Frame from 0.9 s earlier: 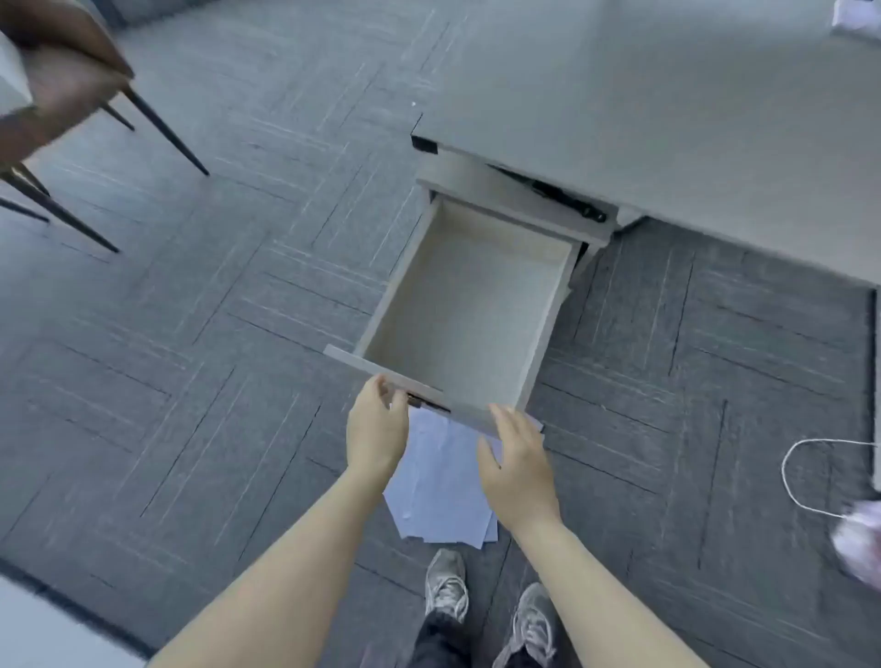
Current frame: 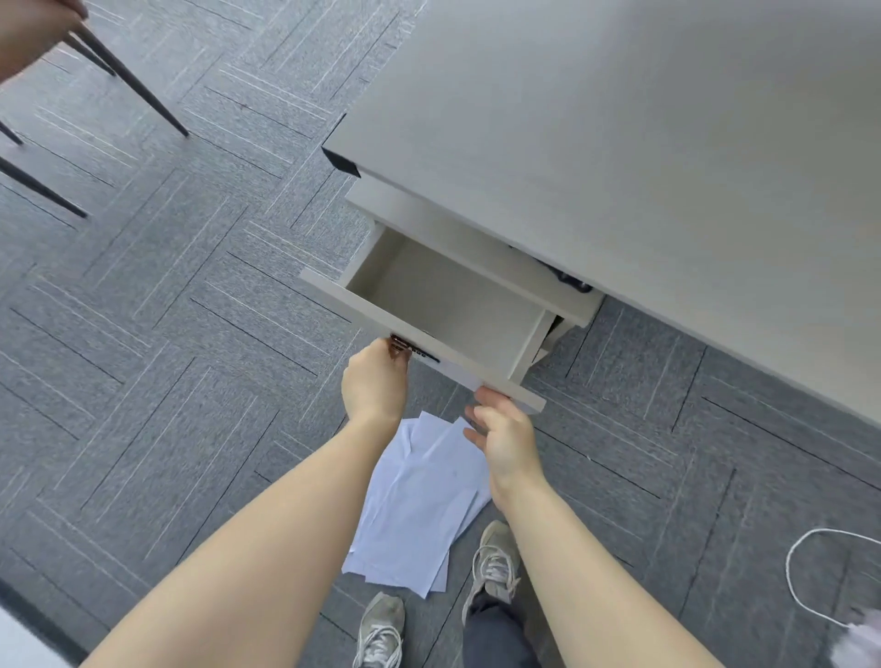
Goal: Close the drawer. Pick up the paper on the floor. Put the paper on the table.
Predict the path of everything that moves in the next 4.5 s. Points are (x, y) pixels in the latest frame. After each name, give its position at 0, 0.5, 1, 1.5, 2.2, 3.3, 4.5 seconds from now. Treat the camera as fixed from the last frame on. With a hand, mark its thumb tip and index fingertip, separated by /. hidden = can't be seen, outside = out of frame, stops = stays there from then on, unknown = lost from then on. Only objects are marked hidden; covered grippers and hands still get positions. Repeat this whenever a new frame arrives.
light grey drawer: (438, 324) (468, 289) (470, 291) (460, 288) hidden hidden hidden
stack of white paper sheets: (417, 503) (417, 503) (417, 503) (417, 503) (416, 492) (392, 442) outside
left hand: (402, 347)/(397, 357) (446, 274)/(431, 283) (440, 275)/(445, 291) (345, 481)/(340, 499) (342, 500)/(336, 513) (336, 498)/(334, 484) outside
right hand: (480, 412)/(475, 389) (518, 334)/(514, 311) (516, 335)/(515, 313) (464, 455)/(468, 429) (450, 514)/(469, 529) (398, 497)/(401, 478) outside

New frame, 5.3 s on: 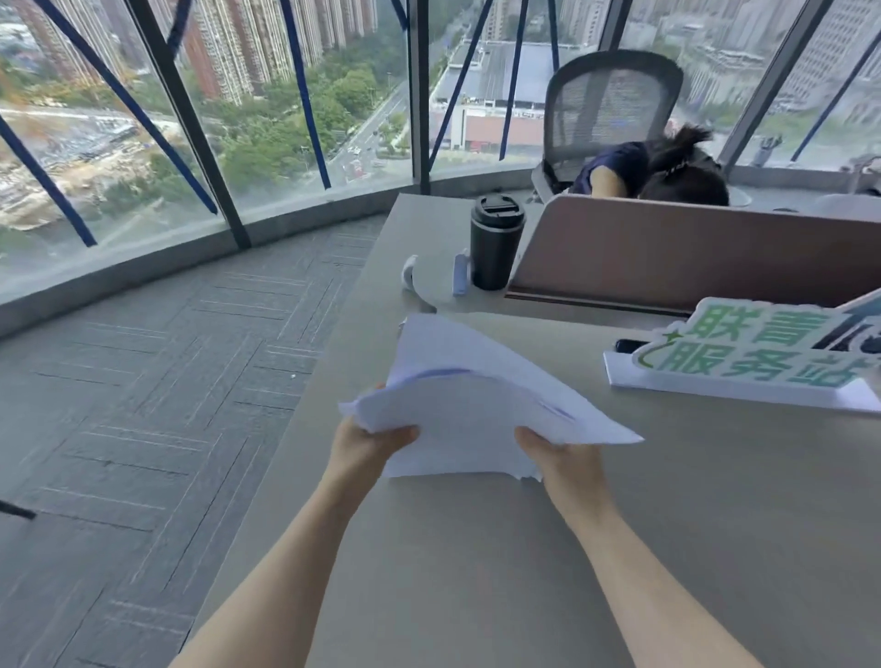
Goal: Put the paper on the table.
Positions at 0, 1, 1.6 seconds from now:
stack of white paper sheets: (471, 406) (397, 367) (352, 433)
left hand: (419, 432)/(411, 405) (354, 383)/(341, 381) (314, 417)/(310, 405)
right hand: (519, 427)/(517, 407) (439, 381)/(437, 375) (394, 429)/(409, 432)

